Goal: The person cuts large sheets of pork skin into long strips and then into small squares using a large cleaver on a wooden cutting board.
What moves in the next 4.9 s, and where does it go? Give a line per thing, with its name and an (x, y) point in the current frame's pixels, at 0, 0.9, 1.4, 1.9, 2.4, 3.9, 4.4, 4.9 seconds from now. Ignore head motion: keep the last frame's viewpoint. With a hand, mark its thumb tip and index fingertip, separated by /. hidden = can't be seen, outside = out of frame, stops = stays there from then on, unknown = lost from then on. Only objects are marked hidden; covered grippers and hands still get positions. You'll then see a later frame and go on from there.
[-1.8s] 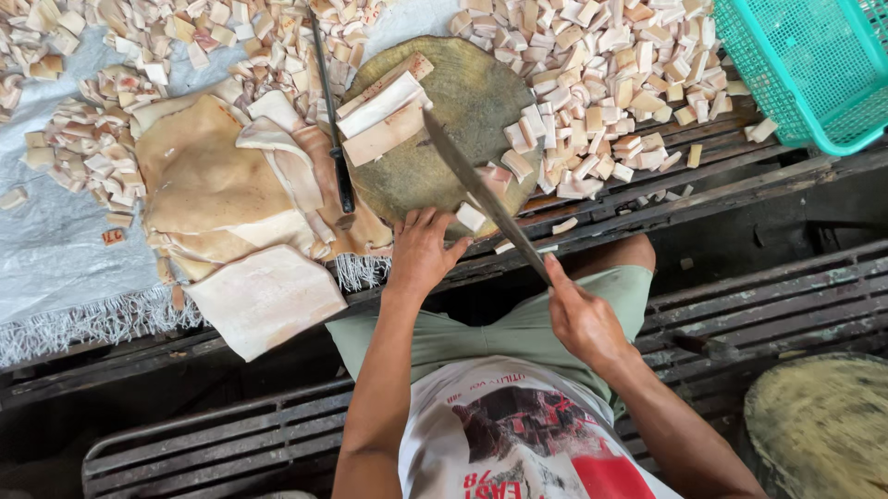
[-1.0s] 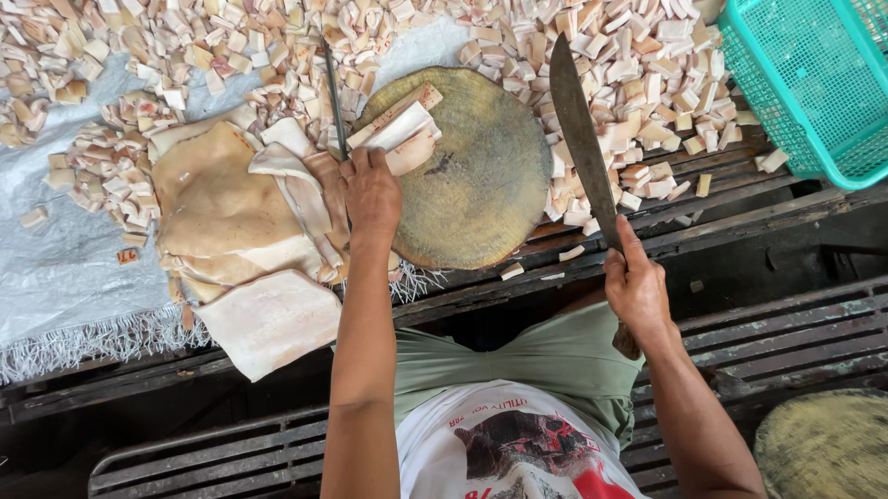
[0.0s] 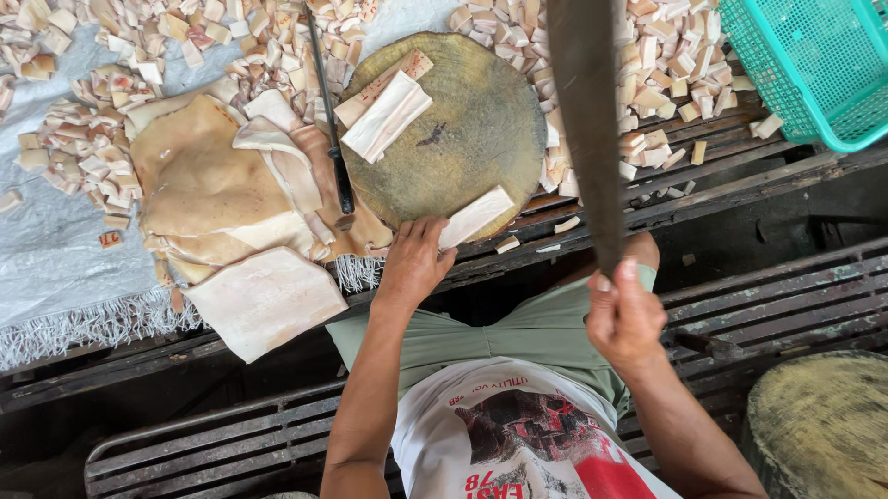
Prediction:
large cleaver with wooden handle: (599, 180) (530, 204) (507, 211) (495, 236) (491, 254) (579, 170) (559, 183) (532, 197)
white pork skin strip: (393, 122) (393, 122) (393, 122) (393, 122) (393, 122) (476, 209) (470, 216) (470, 219)
left hand: (453, 252)/(444, 221) (462, 240)/(451, 219) (470, 236)/(456, 215) (458, 245)/(441, 224) (380, 179)/(372, 160) (458, 248)/(447, 209) (453, 250)/(443, 222) (457, 249)/(453, 232)
right hand: (604, 279)/(632, 258) (571, 284)/(574, 244) (558, 289)/(552, 252) (549, 304)/(537, 266) (558, 317)/(550, 272) (599, 274)/(621, 241) (596, 277)/(605, 239) (577, 286)/(581, 246)

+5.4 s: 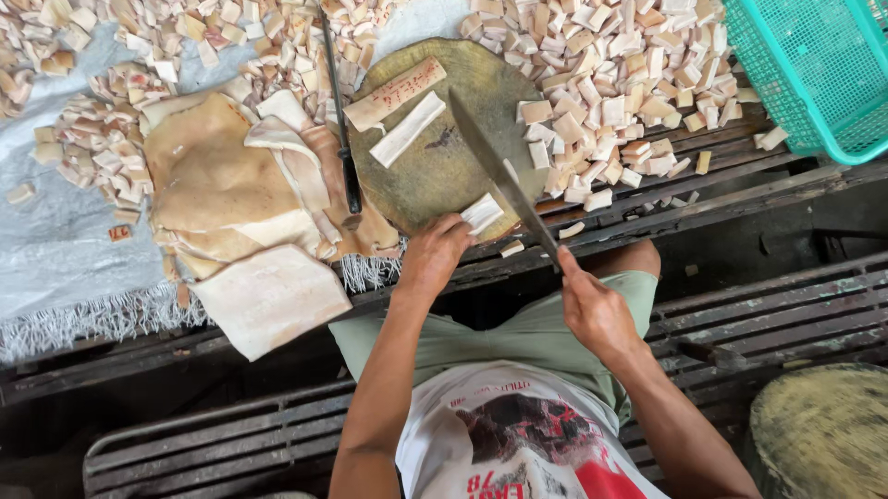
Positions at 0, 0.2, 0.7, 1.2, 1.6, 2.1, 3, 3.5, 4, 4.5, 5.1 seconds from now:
large cleaver with wooden handle: (523, 209) (587, 190) (553, 193) (516, 215) (536, 210) (574, 199) (544, 201) (525, 206) (516, 227) (499, 232) (529, 206)
white pork skin strip: (408, 129) (408, 129) (408, 129) (408, 129) (422, 111) (474, 145) (490, 220) (490, 215) (487, 223) (485, 222) hidden
left hand: (472, 247)/(467, 234) (475, 244)/(469, 234) (476, 243)/(469, 235) (427, 211)/(424, 203) (416, 171)/(394, 139) (455, 191)/(453, 163) (458, 254)/(452, 226) (461, 256)/(460, 240) (464, 247)/(466, 236) (463, 248)/(463, 239) (412, 171)/(411, 149)
right hand: (567, 286)/(565, 250) (604, 289)/(625, 262) (591, 295)/(603, 260) (562, 302)/(568, 259) (579, 279)/(579, 239) (593, 261)/(600, 222) (586, 292)/(590, 251) (569, 287)/(566, 245) (562, 298)/(557, 259) (550, 311)/(540, 270) (575, 274)/(573, 234)

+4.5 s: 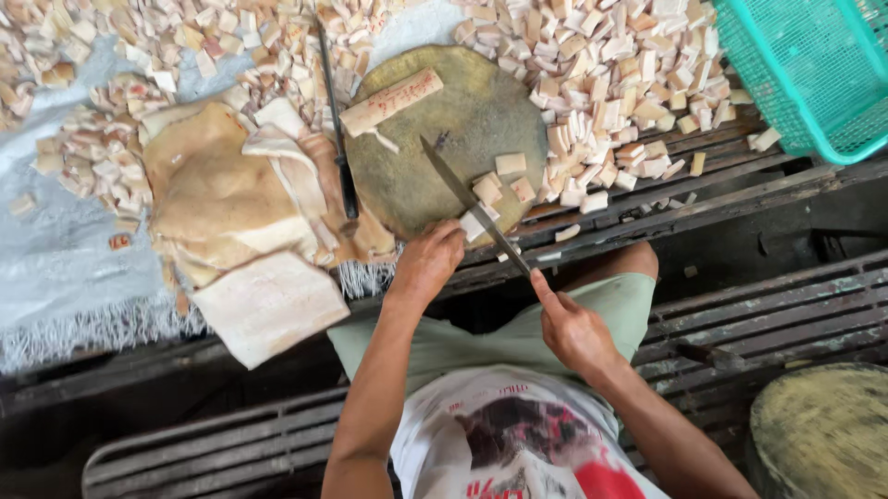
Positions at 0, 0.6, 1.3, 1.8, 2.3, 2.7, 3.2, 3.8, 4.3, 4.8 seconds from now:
large cleaver with wooden handle: (495, 233) (525, 207) (565, 174) (595, 169) (563, 179) (516, 221) (512, 220) (512, 221) (500, 225) (491, 235)
pork skin strip with red stamp: (391, 101) (391, 101) (471, 150) (494, 205) (482, 215) (473, 223) (474, 217) (473, 218) (469, 217) (463, 222)
left hand: (460, 249)/(461, 240) (408, 173)/(407, 151) (448, 167)/(453, 152) (480, 233)/(472, 202) (471, 246)/(457, 209) (454, 255)/(440, 228) (461, 249)/(448, 225) (469, 236)/(455, 215) (473, 240)/(455, 217) (469, 245)/(447, 219)
right hand: (547, 311)/(537, 270) (572, 274)/(570, 234) (582, 247)/(591, 208) (610, 272)/(635, 235) (601, 280)/(607, 238) (564, 296)/(556, 253) (559, 293)/(550, 253) (557, 296)/(552, 253) (552, 300)/(539, 257) (546, 315)/(536, 272)

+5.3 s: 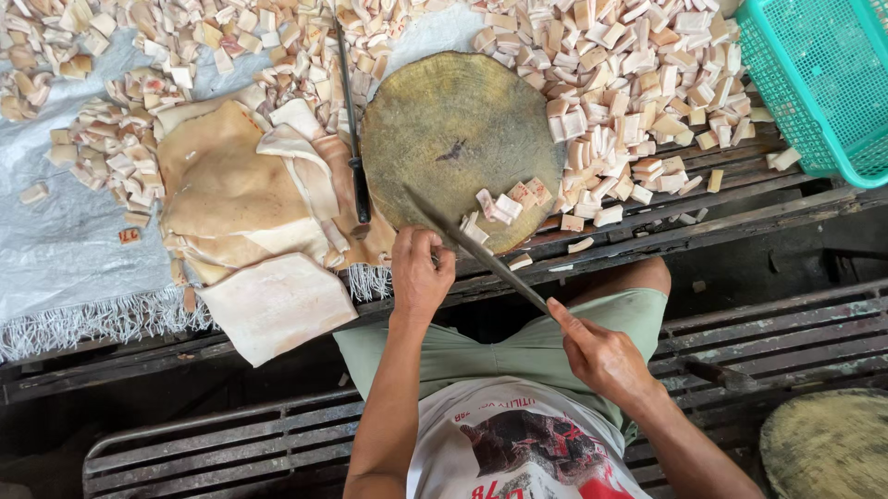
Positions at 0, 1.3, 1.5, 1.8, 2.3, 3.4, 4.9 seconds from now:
large cleaver with wooden handle: (502, 272) (387, 255) (362, 266) (364, 264) (570, 171) (699, 181) (513, 204)
square white pork skin sheet: (277, 306) (273, 305) (276, 304) (260, 318) (449, 154) (460, 206) (434, 229)
left hand: (441, 247)/(435, 238) (267, 297)/(194, 330) (262, 315)/(233, 331) (265, 319)/(258, 307) (441, 190)/(432, 173) (430, 223)/(420, 213) (415, 252)/(399, 230)
right hand: (568, 340)/(555, 298) (432, 298)/(418, 261) (407, 303)/(390, 267) (410, 304)/(394, 267) (590, 267)/(603, 218) (646, 302)/(684, 284) (557, 295)/(553, 253)

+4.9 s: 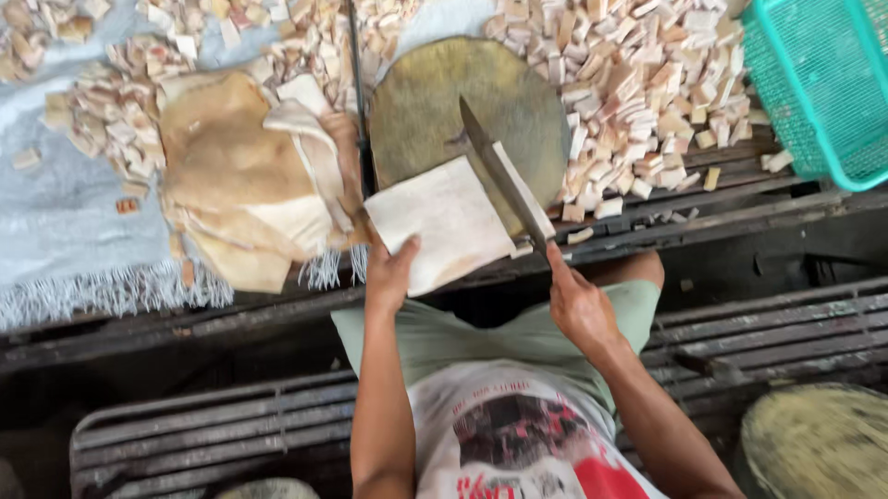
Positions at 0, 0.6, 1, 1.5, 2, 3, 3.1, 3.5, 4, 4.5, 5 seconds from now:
large cleaver with wooden handle: (519, 205) (534, 220) (622, 186) (533, 236) (524, 220) (550, 209) (554, 208) (531, 209) (572, 172) (519, 220) (513, 215)
square white pork skin sheet: (441, 225) (461, 204) (463, 203) (455, 218) (454, 233) (474, 218) (475, 215) (464, 215) (464, 212) (465, 230) (472, 221)
wide pinkish pork skin strip: hidden hidden hidden hidden (512, 210) (545, 175) (555, 176) (546, 168) stops
left hand: (420, 248)/(404, 225) (454, 228)/(437, 209) (456, 229)/(433, 204) (453, 242)/(435, 228) (457, 250)/(438, 239) (446, 229)/(444, 193) (447, 217)/(447, 188) (430, 223)/(400, 204) (422, 228)/(410, 219) (438, 232)/(422, 222) (443, 215)/(433, 210)
right hand: (558, 296)/(556, 255) (566, 300)/(567, 263) (631, 303)/(656, 273) (577, 319)/(575, 280) (568, 299)/(569, 260) (578, 269)/(576, 230) (579, 271)/(579, 233) (565, 288)/(568, 251) (604, 273)/(625, 241) (557, 286)/(553, 244) (553, 292)/(552, 252)

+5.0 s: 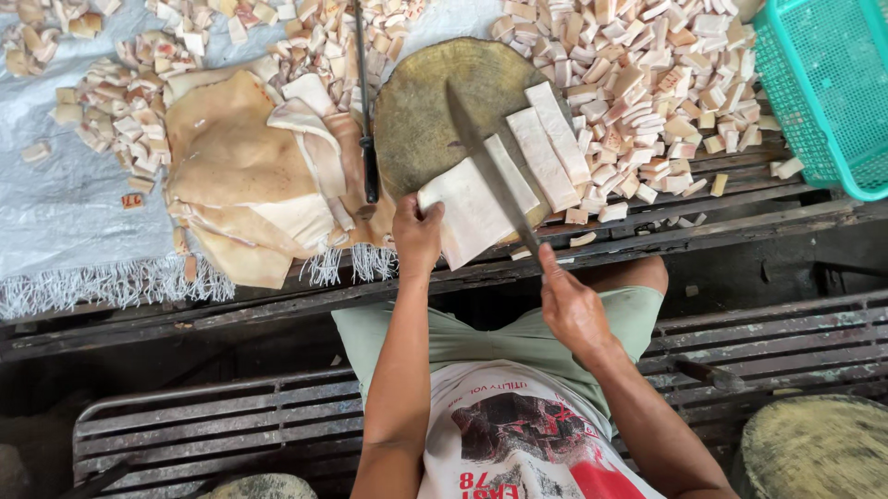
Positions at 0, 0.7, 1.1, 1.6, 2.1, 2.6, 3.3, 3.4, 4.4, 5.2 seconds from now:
large cleaver with wooden handle: (511, 205) (533, 201) (511, 202) (497, 210) (613, 173) (521, 212) (600, 201) (600, 200) (576, 158) (585, 125)
square white pork skin sheet: (469, 211) (471, 211) (456, 213) (471, 196) (469, 200) (483, 196) hidden hidden hidden hidden
long pinkish pork skin strip: (558, 133) (558, 133) (558, 133) (558, 133) (558, 133) (558, 133) (596, 78) (597, 77) (557, 99) (560, 93)
wide pinkish pork skin strip: (542, 159) (542, 159) (542, 159) (542, 159) (542, 159) (542, 159) (652, 95) (656, 91) (584, 58) (541, 51)
short pale pork skin strip: (513, 173) (513, 173) (513, 173) (513, 173) (513, 173) (513, 173) (667, 73) (672, 66) (584, 50) hidden
narrow pale pork skin strip: hidden hidden (505, 185) (505, 185) (505, 185) (505, 185) (615, 125) (620, 120) (560, 117) hidden
left hand: (440, 204)/(430, 199) (441, 208)/(429, 203) (438, 200)/(430, 201) (441, 202)/(420, 182) (423, 206)/(404, 183) (479, 201)/(466, 187) (488, 208)/(577, 142) (490, 208)/(579, 141) (513, 185)/(536, 165) (507, 142)/(562, 101)
right hand: (548, 284)/(549, 243) (556, 288)/(554, 264) (547, 274)/(546, 234) (536, 284)/(534, 243) (578, 275)/(621, 259) (546, 280)/(550, 236) (595, 259)/(618, 227) (597, 258)/(620, 226) (563, 193)/(560, 183) (566, 166)/(569, 144)

